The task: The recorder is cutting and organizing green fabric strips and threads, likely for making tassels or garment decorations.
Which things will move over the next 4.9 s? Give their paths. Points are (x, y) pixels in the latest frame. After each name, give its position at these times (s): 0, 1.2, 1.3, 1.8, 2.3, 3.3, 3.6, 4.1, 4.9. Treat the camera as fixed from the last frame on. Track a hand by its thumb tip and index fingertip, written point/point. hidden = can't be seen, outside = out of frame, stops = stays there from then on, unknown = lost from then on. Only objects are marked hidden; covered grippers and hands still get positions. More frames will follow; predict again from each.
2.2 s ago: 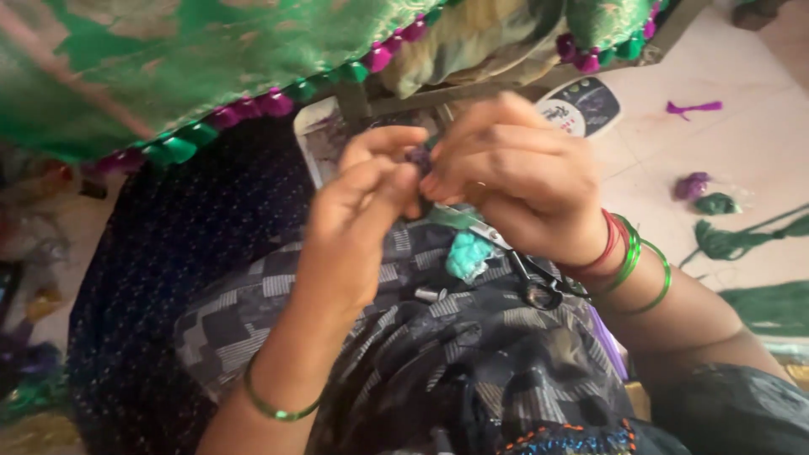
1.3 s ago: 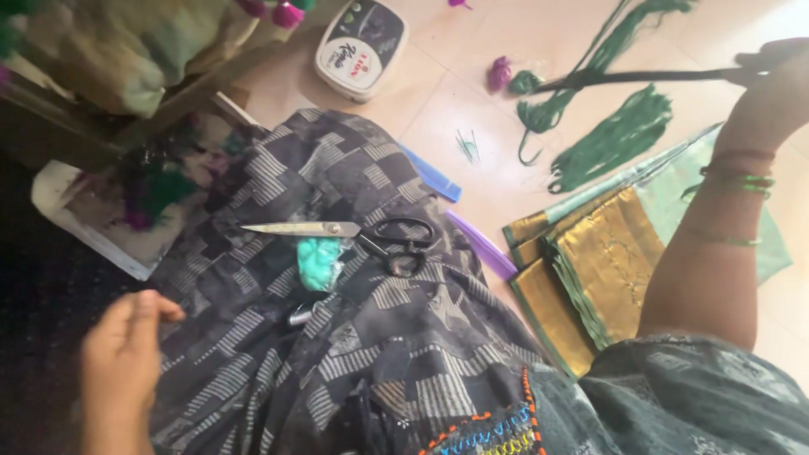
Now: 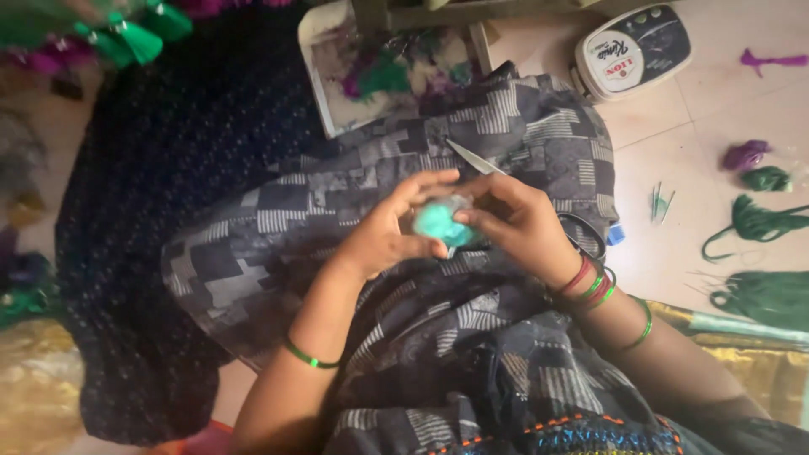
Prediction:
turquoise silk thread skein: (441, 224) (432, 236) (435, 237) (441, 249) (435, 252) (433, 237) (469, 196) (482, 308) (424, 291)
small clear plastic bag: (441, 219) (427, 220) (429, 222) (441, 232) (434, 235) (429, 213) (426, 197) (470, 308) (459, 263)
left hand: (448, 254)/(453, 179) (423, 214)/(433, 207) (424, 216)/(436, 209) (441, 233)/(442, 230) (411, 237)/(417, 215) (399, 208)/(403, 201) (375, 199)/(377, 206) (366, 206)/(427, 209) (442, 273)/(424, 210)
right hand: (467, 218)/(462, 198) (465, 220)/(463, 209) (462, 220)/(460, 209) (468, 228)/(467, 214) (512, 100)/(505, 65) (444, 245)/(431, 189) (477, 198)/(475, 166) (488, 265)/(492, 269) (472, 235)/(467, 219)

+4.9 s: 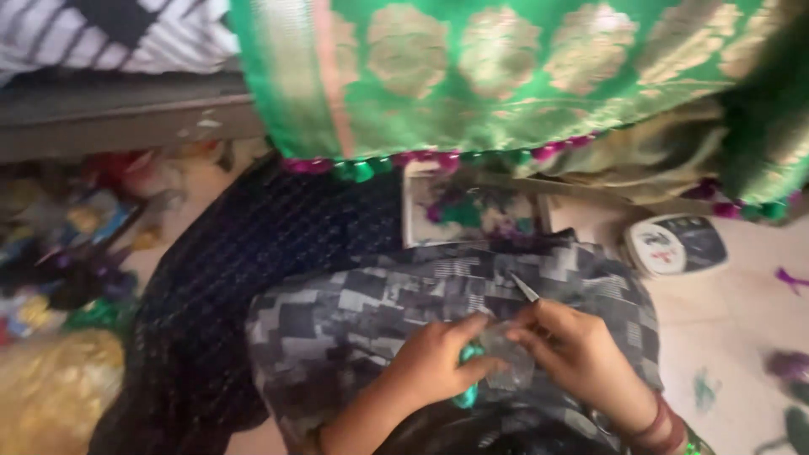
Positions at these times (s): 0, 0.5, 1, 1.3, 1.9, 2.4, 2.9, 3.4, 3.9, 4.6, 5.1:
turquoise silk thread skein: (469, 373) (176, 223) (243, 240) (477, 302) (488, 331) (492, 325) (494, 302) (526, 302) (484, 384) (487, 289) (478, 305)
left hand: (490, 360)/(485, 302) (116, 85)/(93, 92) (225, 173)/(221, 154) (469, 254)/(484, 247) (496, 322)/(492, 298) (485, 315)/(493, 298) (487, 304)/(481, 298) (492, 320)/(516, 331) (515, 342)/(498, 345) (476, 302)/(482, 272) (472, 301)/(475, 283)
right hand: (523, 333)/(521, 318) (506, 326)/(503, 311) (502, 349)/(499, 334) (499, 326)/(494, 290) (513, 320)/(504, 300) (510, 329)/(513, 310) (510, 325)/(512, 302) (579, 280)/(571, 260) (474, 342)/(467, 288) (500, 318)/(500, 283) (493, 327)/(494, 306)

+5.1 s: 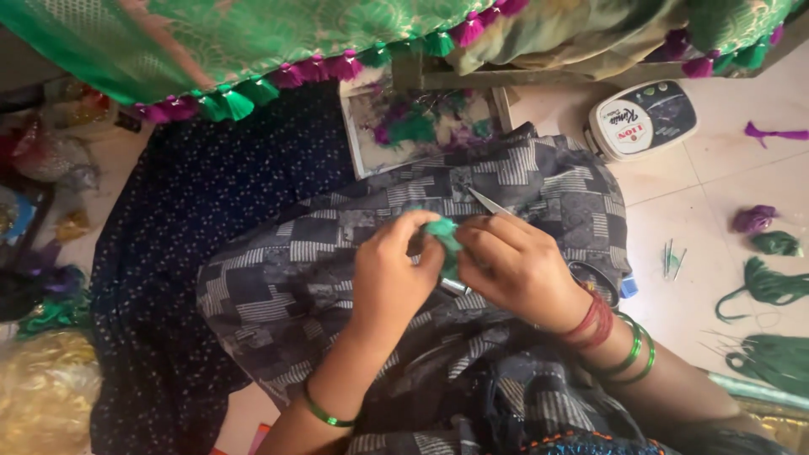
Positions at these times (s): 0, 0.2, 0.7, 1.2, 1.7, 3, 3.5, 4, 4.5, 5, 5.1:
turquoise silk thread skein: (442, 238) (448, 247) (469, 219) (467, 220) (447, 250) (426, 245) (437, 253) (446, 251) (452, 254) (464, 246) (478, 242)
left hand: (436, 235)/(436, 214) (433, 232)/(429, 224) (422, 221)/(427, 220) (417, 221)/(428, 216) (415, 221)/(413, 220) (421, 264)/(430, 255) (432, 249)/(425, 212) (449, 256)/(447, 238) (429, 240)/(422, 230) (425, 235)/(430, 218) (428, 234)/(453, 215)
right hand: (463, 258)/(460, 236) (479, 239)/(477, 220) (499, 220)/(497, 205) (491, 221)/(489, 212) (477, 267)/(476, 250) (457, 253)/(435, 218) (464, 266)/(452, 225) (466, 262)/(463, 247) (481, 246)/(479, 223) (490, 254)/(482, 235) (499, 244)/(497, 224)

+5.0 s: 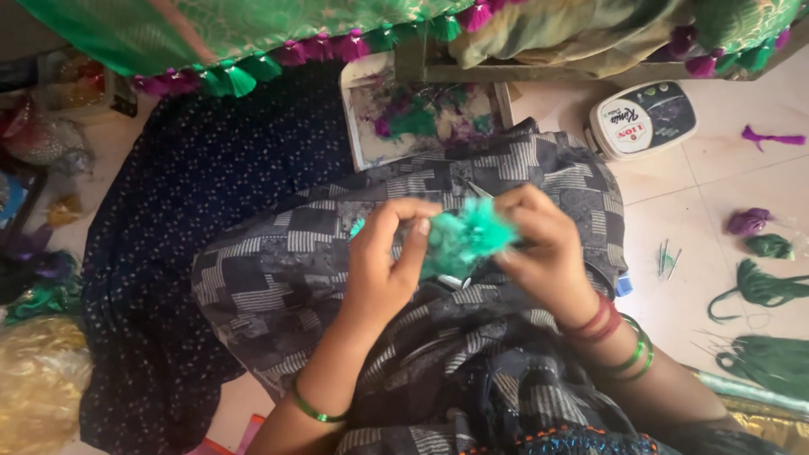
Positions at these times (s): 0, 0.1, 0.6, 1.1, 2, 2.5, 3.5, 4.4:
turquoise silk thread skein: (464, 238) (478, 233) (476, 215) (460, 224) (461, 236) (462, 236) (426, 255) (446, 203)
left hand: (425, 225)/(430, 208) (427, 223)/(453, 206) (425, 218)/(438, 232) (442, 226)/(448, 222) (449, 238)/(435, 230) (437, 237)/(437, 232) (304, 178)/(320, 172) (275, 249)/(268, 238)
right hand: (490, 246)/(482, 226) (499, 236)/(497, 216) (682, 166)/(703, 138) (471, 236)/(478, 215) (476, 239)/(468, 219) (486, 253)/(487, 233) (530, 275)/(511, 238) (651, 165)/(628, 189)

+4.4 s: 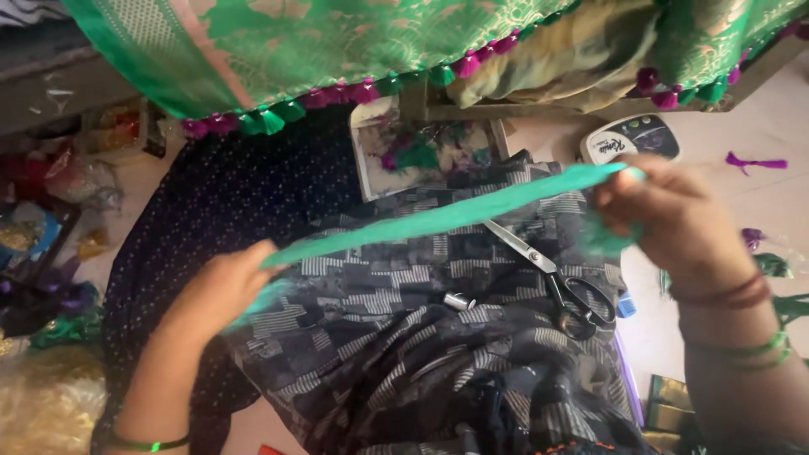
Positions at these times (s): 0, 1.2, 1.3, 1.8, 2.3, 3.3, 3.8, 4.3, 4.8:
turquoise silk thread skein: (436, 221) (483, 204) (436, 182) (469, 182) (430, 180) (430, 181) (468, 163) (423, 156) (415, 185)
left hand: (278, 269)/(271, 259) (476, 201)/(461, 213) (409, 171)/(401, 191) (500, 150)/(456, 141) (495, 111)/(457, 99) (475, 126)/(453, 107) (389, 119)/(394, 113) (373, 68)/(367, 69) (418, 111)/(411, 98)
right hand: (622, 179)/(603, 202) (485, 227)/(462, 194) (527, 222)/(502, 203) (520, 184)/(511, 155) (451, 197)/(457, 167) (457, 171)/(458, 133) (607, 139)/(597, 135) (581, 209)/(571, 215) (522, 208)/(521, 177)

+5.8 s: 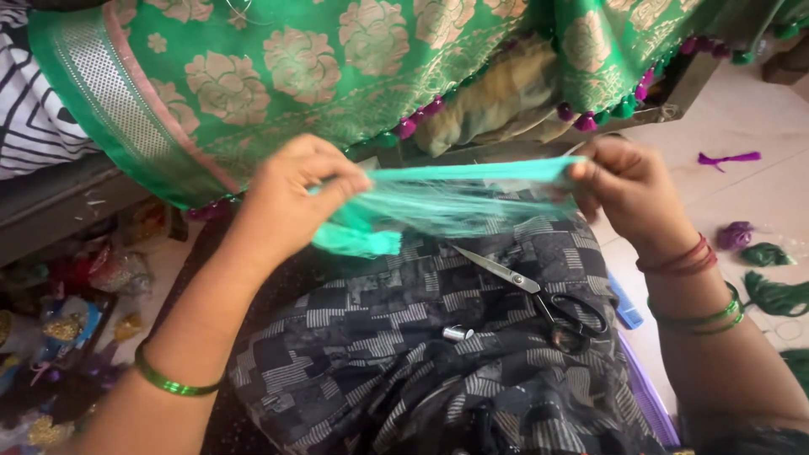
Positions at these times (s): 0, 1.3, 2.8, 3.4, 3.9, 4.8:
turquoise silk thread skein: (436, 200) (388, 234) (487, 272) (460, 275) (449, 270) (457, 258)
blue comb: (624, 303) hidden (619, 290) (569, 245) (615, 223) (644, 264)
left hand: (362, 189)/(361, 183) (352, 190)/(353, 168) (448, 260)/(452, 271) (399, 259)/(405, 267) (388, 267)/(393, 275) (403, 288)/(411, 295)
right hand: (573, 170)/(565, 183) (487, 223)/(485, 230) (618, 300)/(621, 279) (622, 279)/(631, 267) (629, 266)/(639, 263) (547, 259)/(550, 233)

